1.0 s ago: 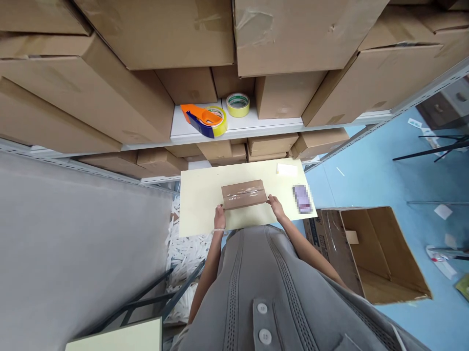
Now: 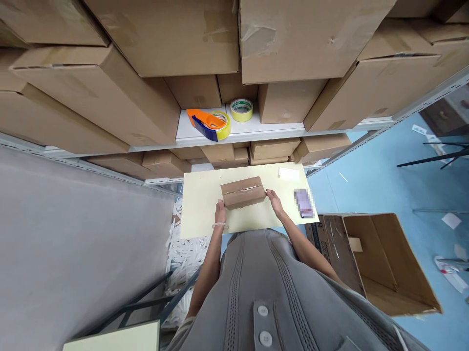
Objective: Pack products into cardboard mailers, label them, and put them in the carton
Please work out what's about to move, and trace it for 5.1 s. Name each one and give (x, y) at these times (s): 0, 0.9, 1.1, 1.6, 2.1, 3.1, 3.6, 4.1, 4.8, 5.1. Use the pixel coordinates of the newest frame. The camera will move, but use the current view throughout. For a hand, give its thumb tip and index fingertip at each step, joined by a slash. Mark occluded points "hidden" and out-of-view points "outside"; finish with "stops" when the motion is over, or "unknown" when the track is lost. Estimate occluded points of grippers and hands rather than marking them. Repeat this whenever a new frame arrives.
small brown cardboard mailer: (243, 192) (241, 185) (242, 183) stops
white adhesive label: (289, 174) (289, 174) (289, 174) (289, 174) (289, 174) (291, 172) (269, 175) (252, 171) (222, 182) (220, 186)
left hand: (219, 200)/(224, 202) (223, 183)/(221, 183) (226, 184)/(224, 183) (260, 181)/(259, 171) (285, 177)/(289, 173) (282, 176)/(284, 177) (261, 173)/(260, 178) (239, 176)/(240, 184) (249, 195)/(252, 174) (233, 195)/(244, 177)
right hand: (268, 190)/(265, 191) (261, 173)/(260, 173) (263, 174)/(260, 173) (285, 186)/(282, 184) (304, 196)/(299, 196) (297, 184)/(302, 181) (284, 185)/(281, 186) (278, 169)/(270, 176) (248, 181)/(244, 182) (245, 188)/(240, 192)

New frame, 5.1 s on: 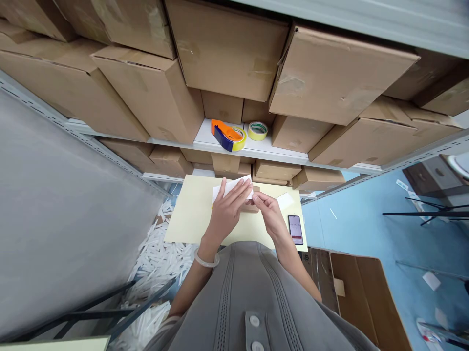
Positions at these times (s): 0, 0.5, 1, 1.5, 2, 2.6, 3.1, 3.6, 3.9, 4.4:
white adhesive label: (232, 189) (248, 199) (251, 198) (251, 197) (250, 197) (250, 200) (253, 206) (256, 208) (252, 207) (251, 204)
left hand: (241, 201)/(256, 186) (246, 204)/(257, 189) (241, 202)/(260, 190) (240, 201)/(259, 189) (240, 201)/(259, 189) (250, 204)/(258, 194) (253, 205)/(255, 206) (256, 208)/(260, 207) (251, 206)/(255, 204) (250, 205)/(253, 205)
right hand: (255, 196)/(248, 199) (253, 198)/(249, 200) (255, 199)/(252, 199) (254, 198)/(252, 200) (253, 198)/(251, 198) (253, 201)/(250, 202) (255, 204)/(253, 206) (259, 207)/(256, 209) (255, 205)/(253, 208) (254, 205)/(253, 208)

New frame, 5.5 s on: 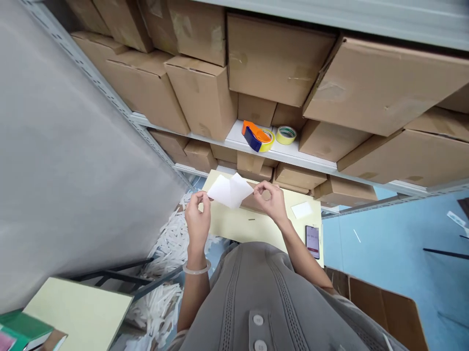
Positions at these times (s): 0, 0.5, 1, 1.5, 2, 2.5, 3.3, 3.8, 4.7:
white adhesive label: (221, 191) (128, 234) (108, 264) (119, 254) (168, 215) (221, 187) (270, 185) (267, 188) (261, 196)
label backing paper: (241, 188) (188, 190) (143, 193) hidden hidden hidden hidden hidden hidden
left hand: (206, 197)/(207, 197) (101, 263)/(103, 261) (93, 281)/(97, 277) (105, 270)/(110, 267) (161, 223)/(163, 221) (221, 199)/(224, 192) (258, 185)/(255, 188) (258, 188)/(253, 190) (252, 193)/(251, 195)
right hand: (256, 193)/(256, 196) (211, 174)/(211, 176) (153, 179)/(152, 182) (172, 220)/(160, 192) (177, 219)/(170, 206) (223, 194)/(221, 191) (283, 191)/(278, 188) (278, 189)/(279, 193) (271, 199)/(271, 203)

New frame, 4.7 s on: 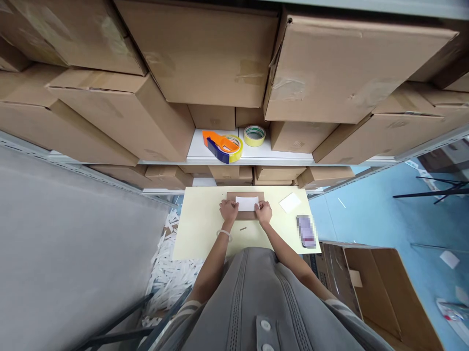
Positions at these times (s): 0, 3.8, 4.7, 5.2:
left hand: (237, 204)/(236, 206) (404, 286)/(386, 271) outside unknown
right hand: (258, 205)/(258, 208) outside (360, 304)/(342, 269) outside

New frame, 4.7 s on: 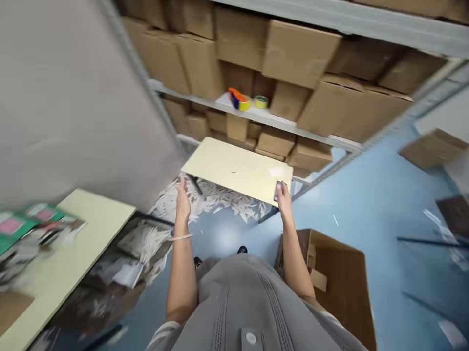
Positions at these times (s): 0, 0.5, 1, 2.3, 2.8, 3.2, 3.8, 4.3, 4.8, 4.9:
green product box: (11, 227) (11, 227) (11, 227) (9, 223) outside (19, 285) (152, 193) (215, 153) (222, 154) (223, 155)
left hand: (176, 187)/(184, 179) outside outside outside outside outside/(17, 286) (143, 195)/(153, 192) (215, 158)/(215, 155) (221, 157)/(222, 148) (221, 158)/(223, 149)
right hand: (279, 186)/(282, 182) (148, 206)/(161, 191) (51, 251)/(74, 229) outside/(13, 216) outside outside/(9, 276) (151, 196)/(155, 189) (216, 157)/(218, 150) (218, 156)/(225, 152) (219, 157)/(227, 154)

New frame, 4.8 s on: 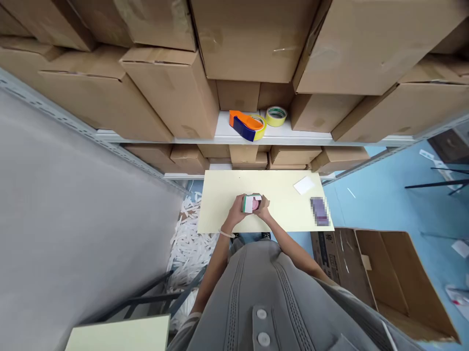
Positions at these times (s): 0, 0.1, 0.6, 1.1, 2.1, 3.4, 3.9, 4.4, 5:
green product box: (251, 204) (252, 203) (257, 201) (254, 205) (249, 202) (232, 196) stops
pink bottle: (255, 205) (255, 205) (255, 199) (254, 201) (250, 198) (266, 189) (257, 189) (267, 190) (275, 192)
left hand: (256, 213)/(249, 196) (256, 214)/(249, 196) (250, 199)/(250, 194) (247, 202)/(248, 204) (244, 202)/(245, 204) (227, 191)/(212, 185) (266, 203)/(257, 182) (263, 201)/(259, 183) (252, 199)/(239, 176)
right hand: (249, 210)/(252, 196) (249, 209)/(253, 197) (256, 207)/(259, 193) (256, 203)/(253, 199) (250, 205)/(250, 193) (283, 191)/(268, 194) (260, 200)/(250, 211) (277, 188)/(280, 176) (299, 189)/(292, 182)

